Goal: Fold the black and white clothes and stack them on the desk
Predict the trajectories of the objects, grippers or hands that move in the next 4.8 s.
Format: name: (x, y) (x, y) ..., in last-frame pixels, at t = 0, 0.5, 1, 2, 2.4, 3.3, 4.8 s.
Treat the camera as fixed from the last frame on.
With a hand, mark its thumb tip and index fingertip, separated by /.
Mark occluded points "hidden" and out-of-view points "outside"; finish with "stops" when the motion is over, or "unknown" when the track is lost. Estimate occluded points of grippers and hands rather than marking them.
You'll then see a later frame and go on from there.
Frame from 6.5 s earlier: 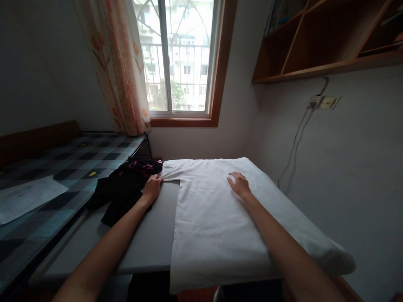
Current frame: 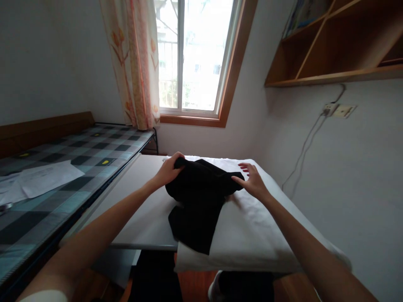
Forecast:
black T-shirt with pink lettering: (198, 193) (208, 191) (217, 193) (217, 198) (208, 198) (193, 186) (180, 175)
left hand: (183, 167)/(186, 162) (201, 190)/(208, 175) (216, 178)/(218, 176) (214, 201)/(215, 203) (202, 175)/(198, 154) (175, 150)/(179, 142) (146, 146)/(147, 147)
right hand: (232, 176)/(237, 167) (262, 166)/(265, 162) unknown

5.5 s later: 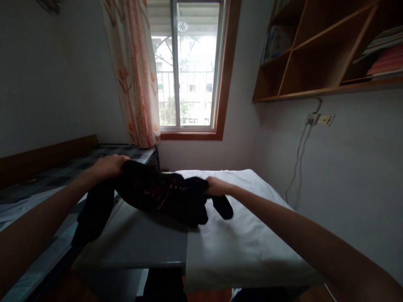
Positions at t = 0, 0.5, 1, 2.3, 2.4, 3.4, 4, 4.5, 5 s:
black T-shirt with pink lettering: (165, 193) (201, 148) (234, 198) (222, 192) (223, 190) (223, 209) (227, 207) stops
left hand: (127, 173)/(128, 169) (163, 134)/(161, 130) (191, 144)/(191, 140) (200, 152)/(199, 153) (200, 149)/(198, 150) (183, 164)/(178, 167) (169, 169)/(165, 168) (185, 176)/(186, 175) (185, 173)/(178, 172)
right hand: (206, 192)/(207, 192) (263, 122)/(266, 124) (282, 133)/(287, 131) (249, 150)/(249, 150) (251, 147)/(251, 147) (231, 172)/(232, 170) (260, 176)/(263, 178) (253, 170)/(255, 168) (236, 180)/(238, 176)

